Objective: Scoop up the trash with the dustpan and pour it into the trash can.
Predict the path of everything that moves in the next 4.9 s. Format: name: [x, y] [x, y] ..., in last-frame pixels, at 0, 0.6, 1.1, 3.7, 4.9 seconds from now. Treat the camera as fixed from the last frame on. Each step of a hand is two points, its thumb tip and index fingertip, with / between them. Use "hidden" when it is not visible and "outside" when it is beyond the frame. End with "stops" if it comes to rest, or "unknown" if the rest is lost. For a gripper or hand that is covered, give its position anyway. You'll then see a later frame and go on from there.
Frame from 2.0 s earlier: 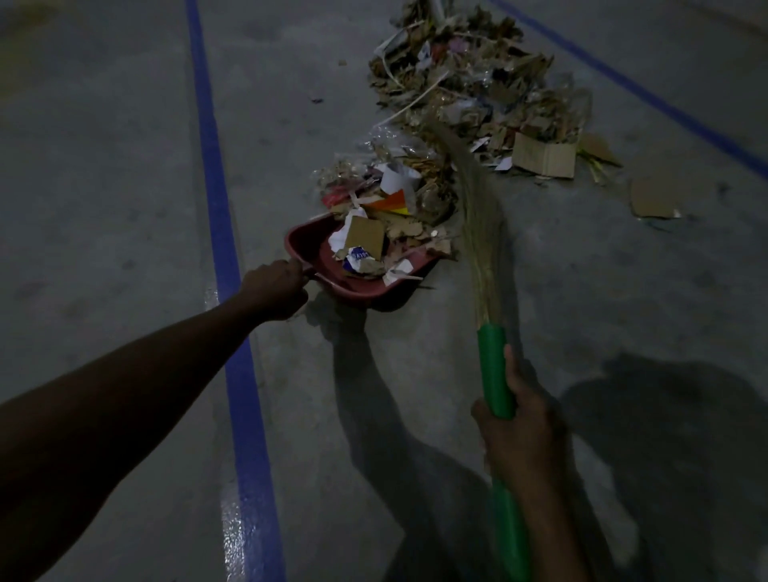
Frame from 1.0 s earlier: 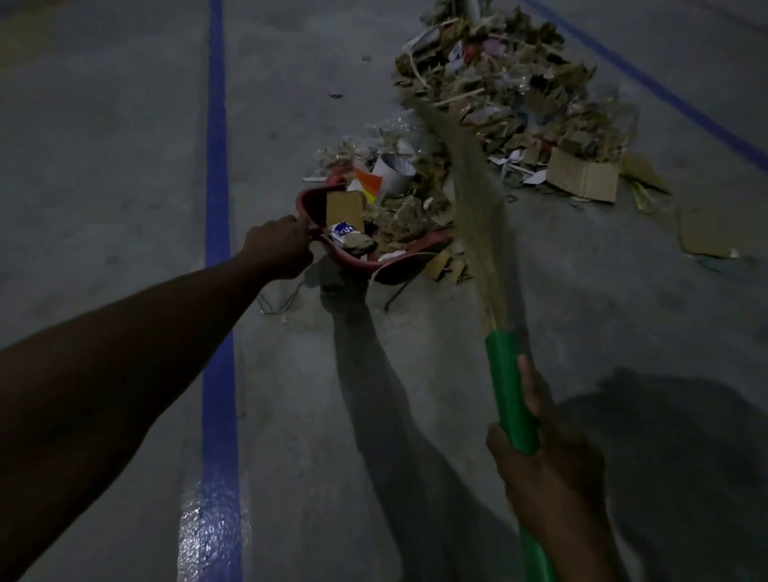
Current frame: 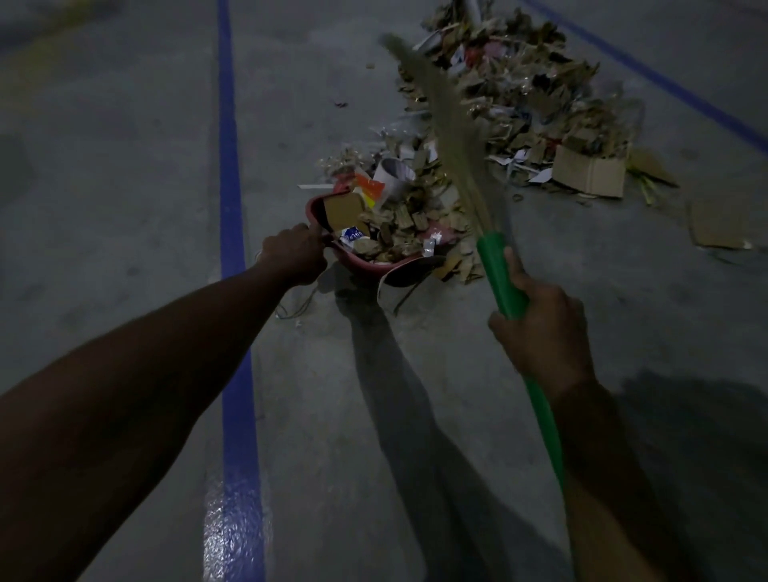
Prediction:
red dustpan: [372, 238] [346, 237] [370, 239] [409, 264] [483, 257]
grass broom with green handle: [493, 252] [421, 319] [468, 254] [572, 358] [551, 421]
bunch of scraps with white roll and orange wrapper: [386, 214] [390, 211] [382, 211] [409, 239] [477, 231]
left hand: [315, 255]/[314, 231] [316, 256]/[314, 233] [317, 259]/[318, 237] [339, 270]/[345, 255] [408, 258]/[420, 250]
right hand: [492, 316]/[517, 245] [429, 394]/[440, 321] [467, 314]/[477, 256] [575, 465]/[597, 374] [526, 530]/[588, 444]

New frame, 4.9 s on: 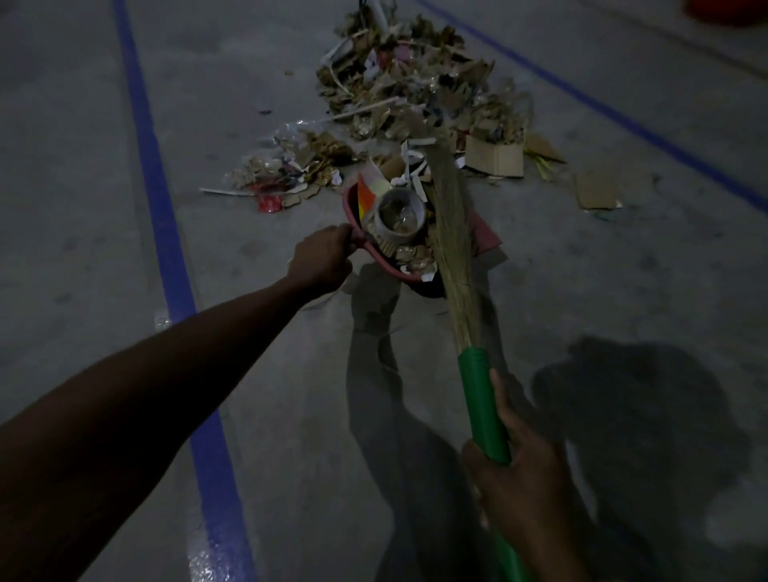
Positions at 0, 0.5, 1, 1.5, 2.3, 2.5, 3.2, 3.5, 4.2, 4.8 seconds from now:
red dustpan: [410, 238] [435, 91] hidden hidden hidden hidden outside outside outside outside
grass broom with green handle: [474, 358] [589, 209] hidden hidden hidden hidden hidden hidden outside outside
bunch of scraps with white roll and orange wrapper: [402, 216] outside hidden hidden hidden hidden hidden outside outside outside
left hand: [346, 246]/[356, 239] [353, 118]/[359, 101] unknown
right hand: [468, 448]/[501, 368] [595, 317]/[617, 210] unknown

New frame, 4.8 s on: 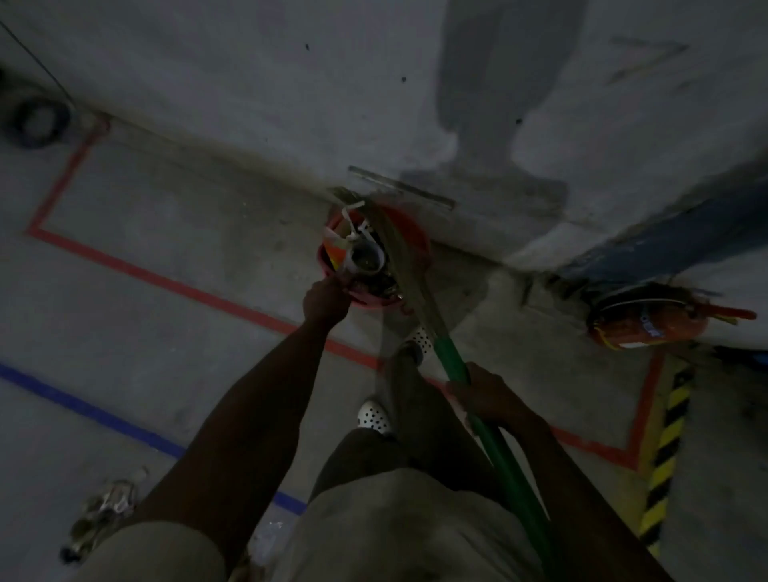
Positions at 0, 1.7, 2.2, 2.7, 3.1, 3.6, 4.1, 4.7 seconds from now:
red dustpan: [366, 266] hidden [388, 350] [515, 507] outside outside outside outside
grass broom with green handle: [445, 348] hidden [562, 502] outside outside outside outside outside
bunch of scraps with white roll and orange wrapper: [362, 252] hidden hidden hidden hidden [403, 406] [403, 406] hidden

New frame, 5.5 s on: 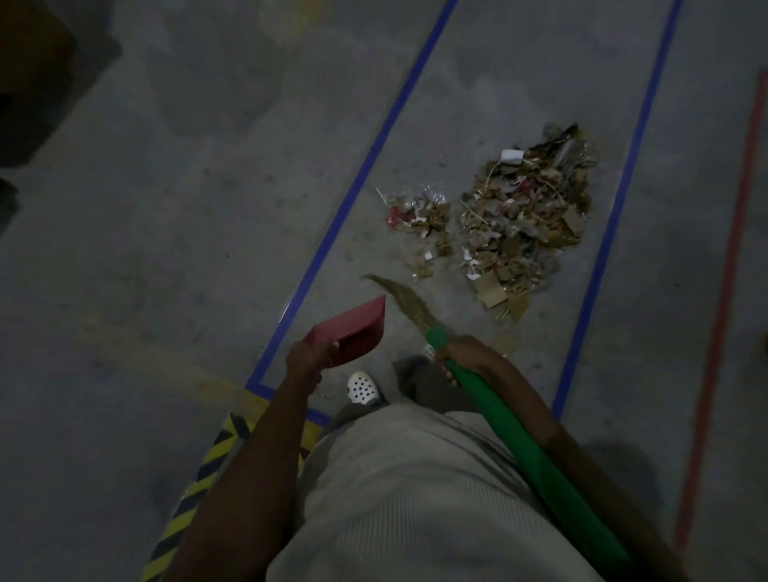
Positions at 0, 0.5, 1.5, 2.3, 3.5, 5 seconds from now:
red dustpan: [349, 331] [336, 300] [298, 313] [278, 339] [220, 496] [285, 205]
grass broom with green handle: [458, 366] [406, 322] [371, 317] [372, 393] [310, 551] [347, 241]
left hand: [338, 345]/[324, 350] [336, 307]/[327, 321] [290, 328]/[278, 330] [264, 353]/[256, 347] [215, 527]/[203, 508] [281, 226]/[264, 218]
right hand: [437, 359]/[441, 368] [408, 333]/[410, 337] [379, 334]/[376, 337] [357, 415]/[361, 422] [324, 562]/[328, 566] [345, 275]/[353, 267]

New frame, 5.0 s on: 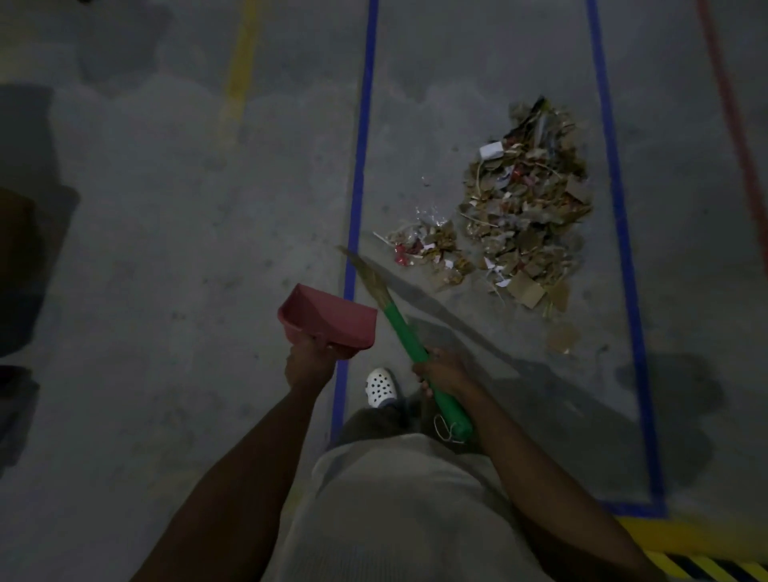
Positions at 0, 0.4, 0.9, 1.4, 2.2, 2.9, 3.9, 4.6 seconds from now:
red dustpan: [328, 320] [341, 268] [358, 227] [339, 198] [320, 115] [357, 59] [352, 31] [396, 131]
grass broom with green handle: [404, 332] [449, 263] [424, 225] [411, 192] [374, 139] [382, 92] [337, 101] [373, 186]
pile of cardboard and plastic scraps: [528, 204] [528, 204] [528, 204] [500, 99] [464, 65] [508, 180] stops
left hand: [333, 346]/[310, 341] [341, 290]/[320, 286] [356, 249]/[335, 244] [330, 219]/[317, 217] [300, 132]/[294, 125] [333, 69]/[331, 62] [332, 18]/[334, 16] [377, 113]/[388, 112]
right hand: [419, 372]/[420, 357] [450, 290]/[450, 288] [418, 251]/[425, 249] [396, 222]/[403, 211] [351, 155]/[350, 146] [347, 108]/[353, 107] [309, 102]/[305, 99] [366, 178]/[362, 178]

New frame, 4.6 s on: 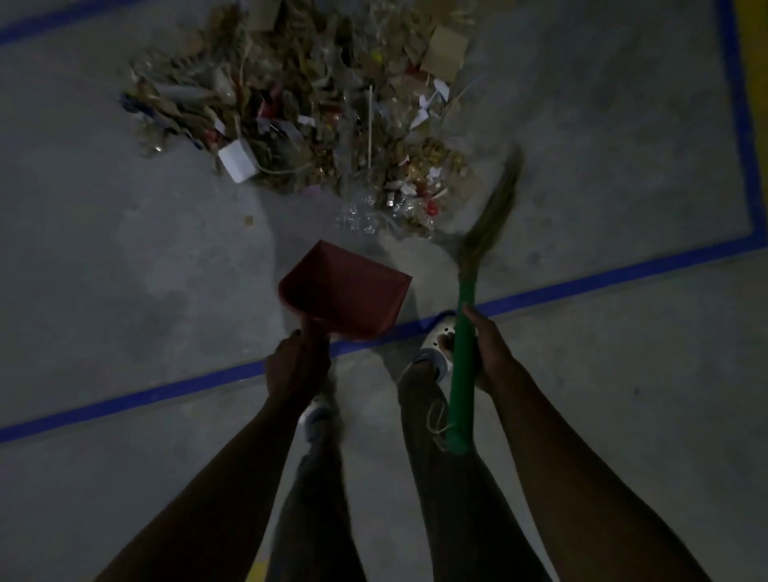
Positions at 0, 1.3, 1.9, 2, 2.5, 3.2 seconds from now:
red dustpan: [344, 290] [358, 233] [362, 230] [365, 231] [362, 225] [363, 220]
grass broom with green handle: [466, 298] [394, 279] [384, 294] [397, 293] [396, 266] [395, 262]
pile of cardboard and plastic scraps: [312, 102] [308, 157] [299, 173] stops
left hand: [324, 337]/[311, 317] [324, 243]/[321, 230] [331, 234]/[325, 227] [335, 235]/[328, 219] [334, 225]/[329, 211] [336, 223]/[331, 205]
right hand: [460, 313]/[452, 322] [376, 308]/[398, 293] [366, 321]/[391, 306] [376, 317]/[402, 306] [383, 280]/[406, 261] [383, 275]/[409, 255]

